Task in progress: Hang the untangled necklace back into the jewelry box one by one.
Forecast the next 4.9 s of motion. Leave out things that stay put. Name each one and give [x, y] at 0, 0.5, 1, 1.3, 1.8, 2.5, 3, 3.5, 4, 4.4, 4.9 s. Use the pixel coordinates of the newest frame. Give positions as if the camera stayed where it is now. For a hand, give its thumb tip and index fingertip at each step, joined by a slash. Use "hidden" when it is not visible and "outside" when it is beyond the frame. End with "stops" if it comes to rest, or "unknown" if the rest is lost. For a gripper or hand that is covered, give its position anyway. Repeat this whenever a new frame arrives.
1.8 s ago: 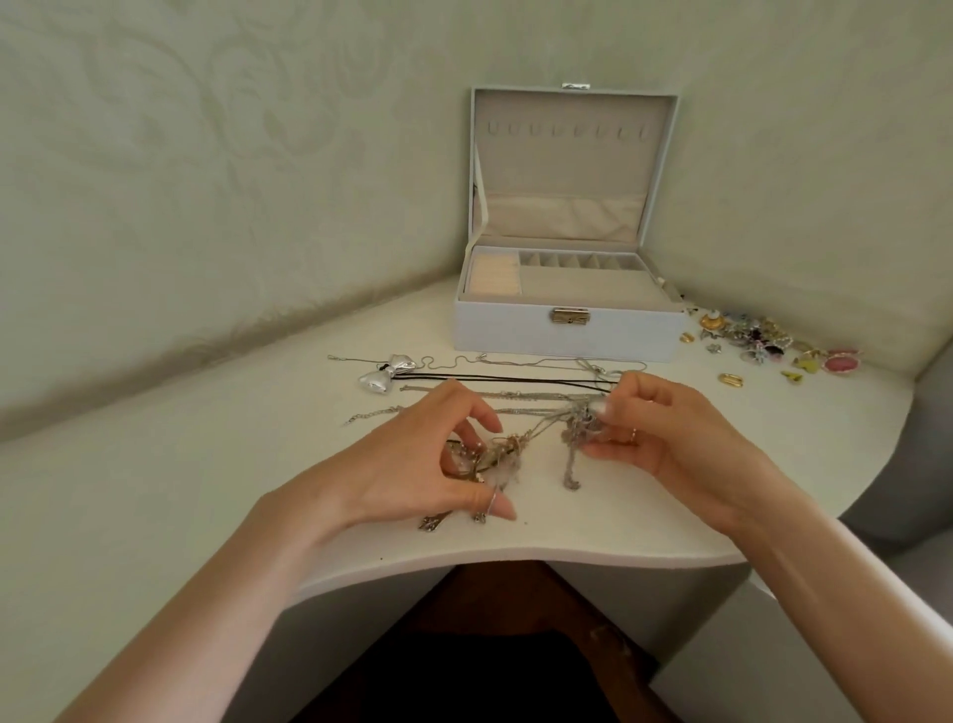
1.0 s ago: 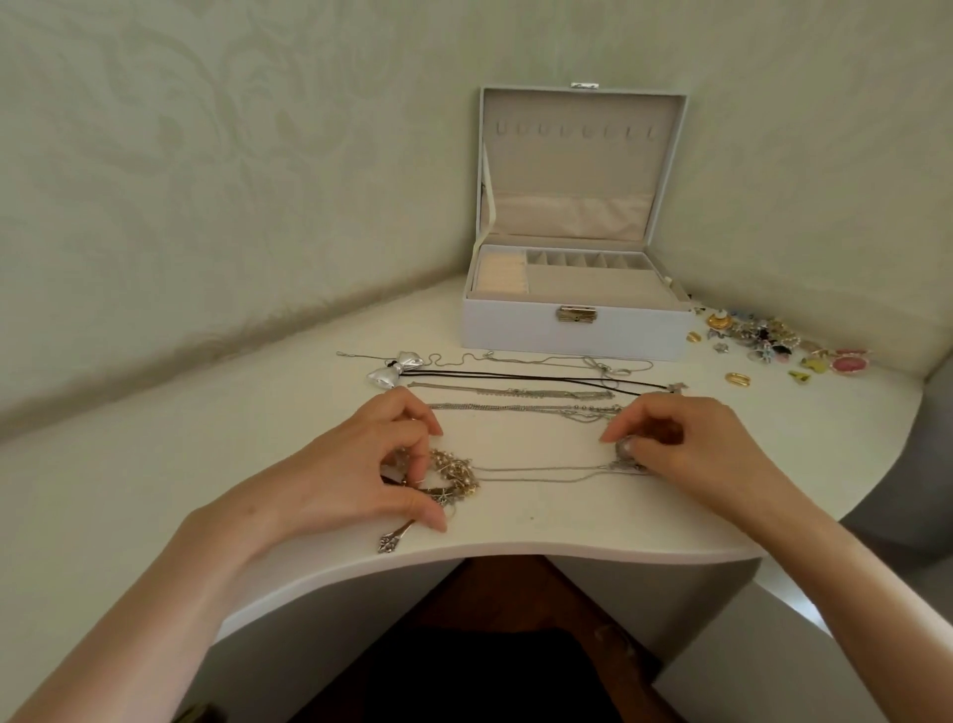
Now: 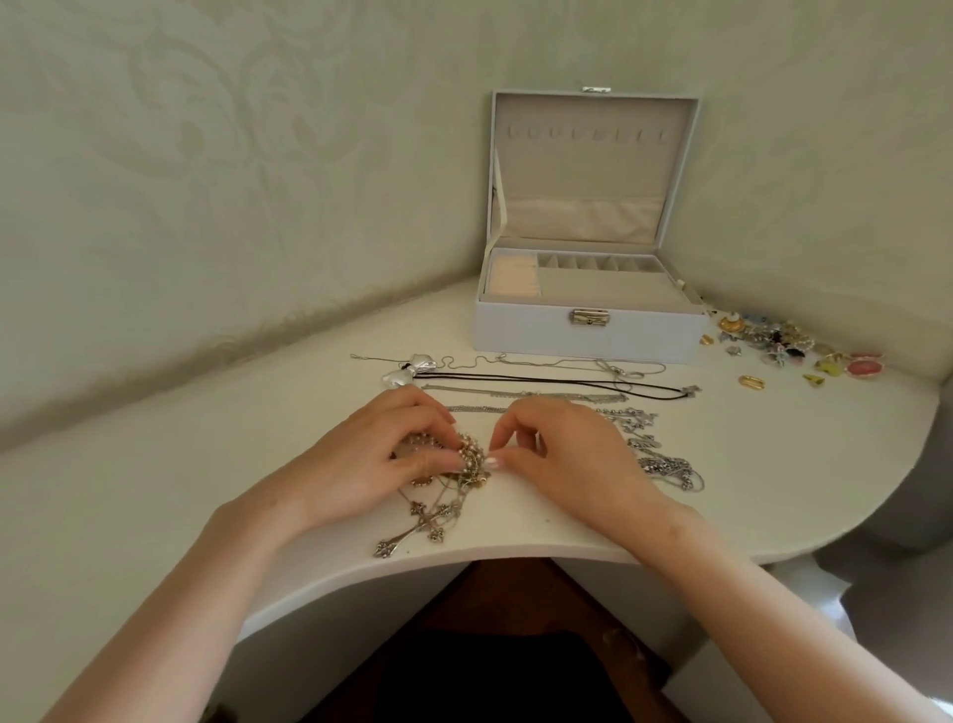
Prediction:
tangled necklaces with cross pendant: [451, 474] [462, 460] [469, 461] [465, 467] [468, 463] [465, 454] [467, 457] [466, 456] [478, 463] [473, 464] [469, 460]
left hand: [480, 473]/[472, 452] [475, 438]/[473, 430] [483, 441]/[477, 427] [496, 454]/[495, 425] [473, 443]/[490, 419] [479, 425]/[487, 413] [482, 436]/[479, 421] [473, 437]/[473, 426] [483, 435]/[478, 424] [489, 436]/[462, 424] [475, 437]/[463, 418]
right hand: [481, 456]/[492, 450] [489, 440]/[498, 441] [508, 413]/[518, 418] [522, 397]/[528, 406] [529, 415]/[542, 418] [494, 447]/[493, 439] [496, 422]/[500, 427] [490, 449]/[502, 446] [501, 436]/[504, 417] [494, 445]/[496, 413] [493, 449]/[487, 404]

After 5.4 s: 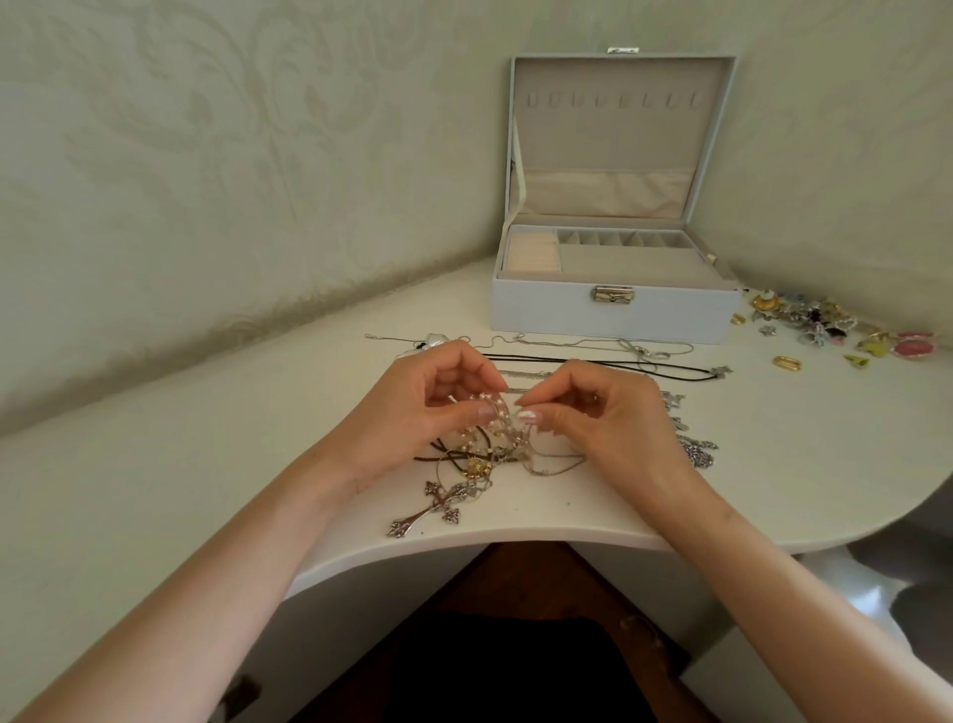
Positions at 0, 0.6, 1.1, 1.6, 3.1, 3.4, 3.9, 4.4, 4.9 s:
tangled necklaces with cross pendant: [482, 444] [480, 448] [473, 443] [471, 443] [462, 440] [459, 441] [460, 444] [460, 432] [464, 437]
left hand: [498, 413]/[504, 390] [474, 411]/[489, 417] [517, 452]/[508, 430] [511, 461]/[507, 438] [505, 451]/[504, 447] [499, 426]/[505, 424] [499, 411]/[496, 411] [488, 390]/[490, 386] [488, 397]/[509, 386]
right hand: [515, 416]/[521, 409] [539, 386]/[539, 391] [532, 410]/[530, 385] [567, 430]/[568, 434] [539, 444]/[535, 422] [483, 460]/[490, 417] [513, 416]/[532, 419] [500, 444]/[491, 400] [510, 424]/[521, 419]

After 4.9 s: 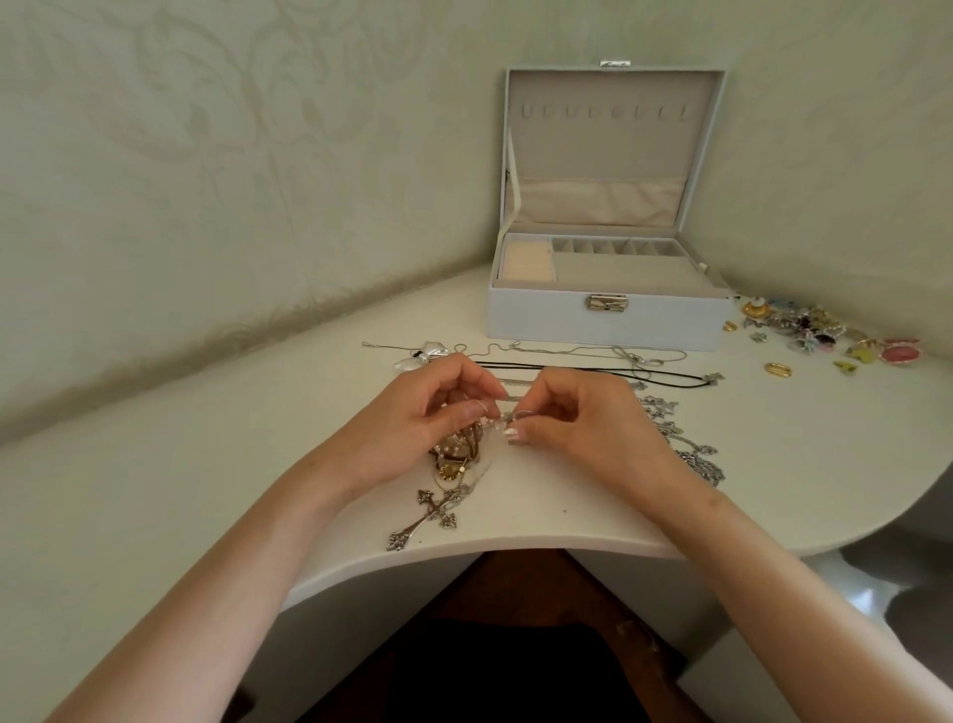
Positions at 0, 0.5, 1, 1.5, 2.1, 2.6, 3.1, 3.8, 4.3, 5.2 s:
tangled necklaces with cross pendant: [462, 446] [460, 469] [456, 457] [445, 469] [443, 444] [422, 455] stops
left hand: [485, 406]/[506, 395] [505, 450]/[511, 431] [488, 419]/[503, 413] [468, 424]/[480, 450] [478, 456]/[479, 438] [451, 459]/[450, 443] [456, 448]/[462, 439] [451, 439]/[456, 432] [478, 446]/[465, 444] [443, 418]/[457, 407]
right hand: [507, 432]/[518, 428] [517, 410]/[513, 400] [518, 408]/[518, 407] [503, 445]/[513, 446] [554, 450]/[549, 425] [592, 450]/[596, 448] [505, 448]/[500, 436] [477, 443]/[478, 426] [485, 434]/[482, 408] [513, 426]/[487, 401]

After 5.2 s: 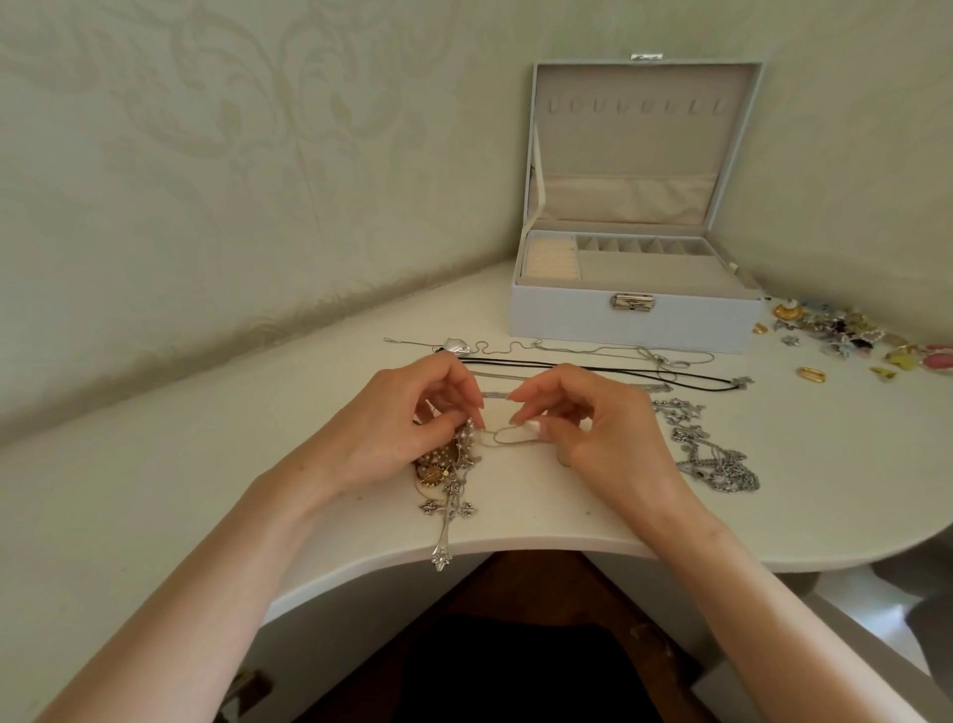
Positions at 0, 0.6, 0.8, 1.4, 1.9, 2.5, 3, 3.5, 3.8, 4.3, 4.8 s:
left hand: [466, 415]/[480, 405] [466, 418]/[486, 410] [466, 420]/[485, 411] [458, 424]/[481, 414] [453, 425]/[480, 414] [460, 418]/[474, 393] [465, 404]/[468, 384] [484, 427]/[483, 401] [479, 417]/[478, 395] [479, 409]/[477, 404] [478, 402]/[471, 401]
right hand: [535, 426]/[510, 400] [543, 440]/[537, 435] [543, 431]/[547, 433] [567, 406]/[559, 410] [583, 411]/[574, 415] [505, 427]/[505, 423] [475, 427]/[486, 424] [486, 411]/[494, 411] [502, 400]/[512, 404] [504, 402]/[494, 400] [472, 420]/[490, 403]

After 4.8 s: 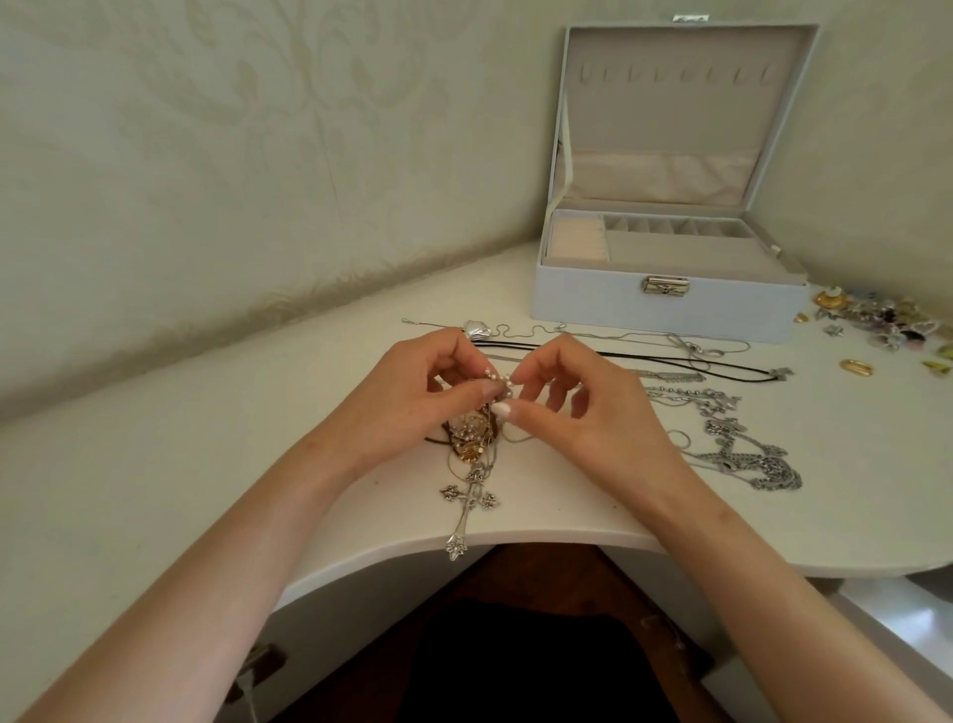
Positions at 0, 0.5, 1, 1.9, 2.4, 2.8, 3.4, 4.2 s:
right hand: [495, 405]/[515, 388] [509, 401]/[513, 398] [512, 393]/[500, 397] [517, 394]/[516, 403] [529, 401]/[540, 416] [504, 403]/[520, 403] [528, 384]/[533, 400] [515, 398]/[517, 403]

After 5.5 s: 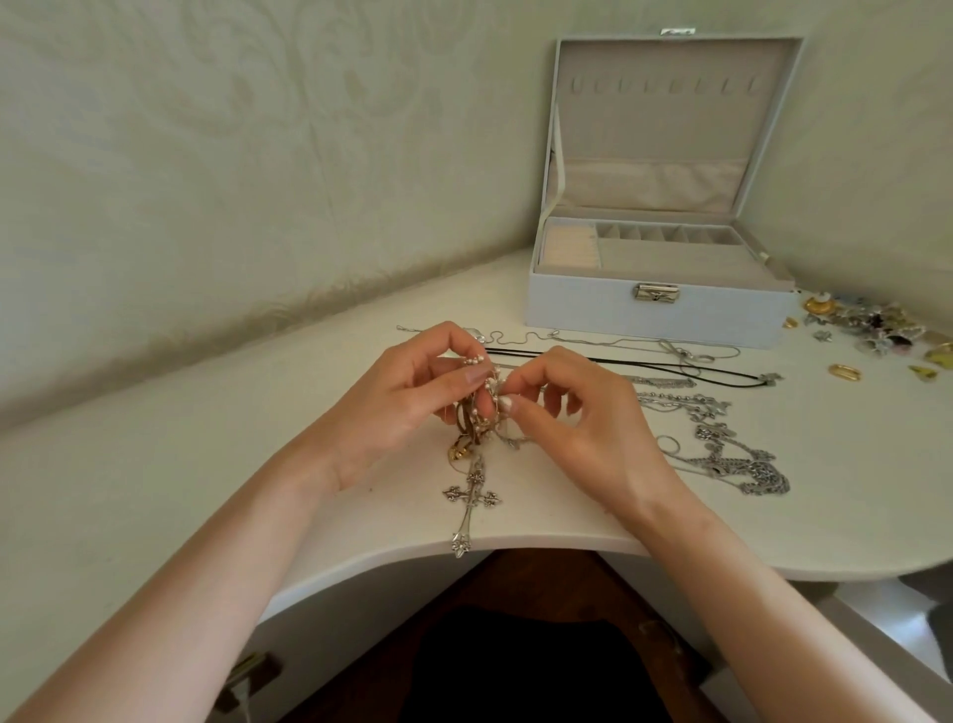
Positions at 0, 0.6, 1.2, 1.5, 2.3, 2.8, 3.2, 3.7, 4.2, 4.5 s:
left hand: [492, 370]/[492, 378] [490, 379]/[488, 388] [491, 385]/[496, 399] [494, 388]/[498, 398] [491, 377]/[496, 391] [502, 389]/[499, 395] [500, 390]/[499, 395] [501, 404]/[505, 407] [509, 384]/[504, 397] [509, 388]/[503, 396]
right hand: [499, 402]/[504, 402] [531, 396]/[534, 399] [513, 396]/[518, 399] [515, 392]/[519, 396] [503, 397]/[509, 388] [525, 392]/[530, 393] [517, 389]/[518, 396] [521, 380]/[526, 386] [496, 406]/[511, 405] [512, 398]/[515, 399]

